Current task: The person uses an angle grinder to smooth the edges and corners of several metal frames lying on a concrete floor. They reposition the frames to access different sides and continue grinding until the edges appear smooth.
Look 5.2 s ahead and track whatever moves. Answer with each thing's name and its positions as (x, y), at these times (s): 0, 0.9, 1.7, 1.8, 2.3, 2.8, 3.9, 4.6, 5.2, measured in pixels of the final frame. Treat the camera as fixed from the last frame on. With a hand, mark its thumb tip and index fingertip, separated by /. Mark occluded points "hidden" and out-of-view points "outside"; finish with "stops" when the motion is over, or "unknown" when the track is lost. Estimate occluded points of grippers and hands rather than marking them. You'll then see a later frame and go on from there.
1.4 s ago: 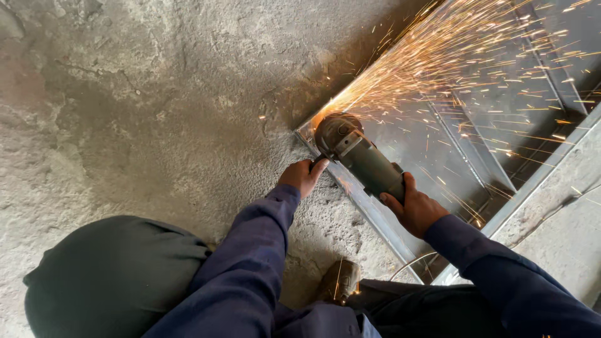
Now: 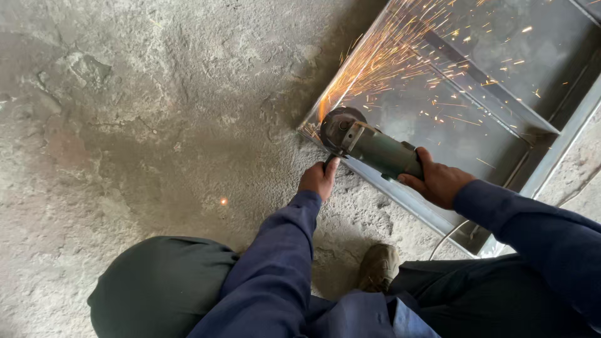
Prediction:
green angle grinder: (373, 148) (367, 145) (368, 147) (366, 146) (363, 143) (361, 142) (363, 146) (368, 143) (365, 139)
left hand: (337, 159)/(329, 174) (330, 156)/(323, 168) (333, 159)/(326, 169) (330, 158)/(325, 170) (326, 155)/(320, 166) (323, 152)/(319, 162) (328, 156)/(320, 169) (332, 155)/(324, 170) (329, 151)/(322, 169)
right hand: (402, 177)/(418, 150) (394, 173)/(412, 148) (397, 177)/(416, 150) (396, 176)/(414, 148) (393, 172)/(410, 146) (388, 170)/(405, 144) (392, 174)/(409, 149) (397, 171)/(414, 145) (393, 169)/(411, 146)

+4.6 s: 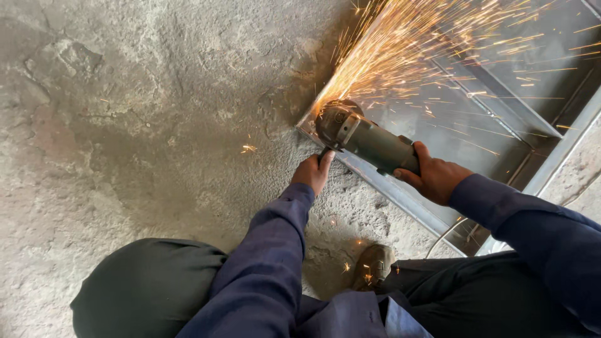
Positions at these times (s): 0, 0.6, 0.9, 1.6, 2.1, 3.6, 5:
right hand: (397, 171)/(415, 145) (393, 169)/(412, 145) (402, 175)/(418, 152) (400, 175)/(417, 146) (401, 174)/(421, 144) (397, 172)/(414, 146) (406, 181)/(416, 145)

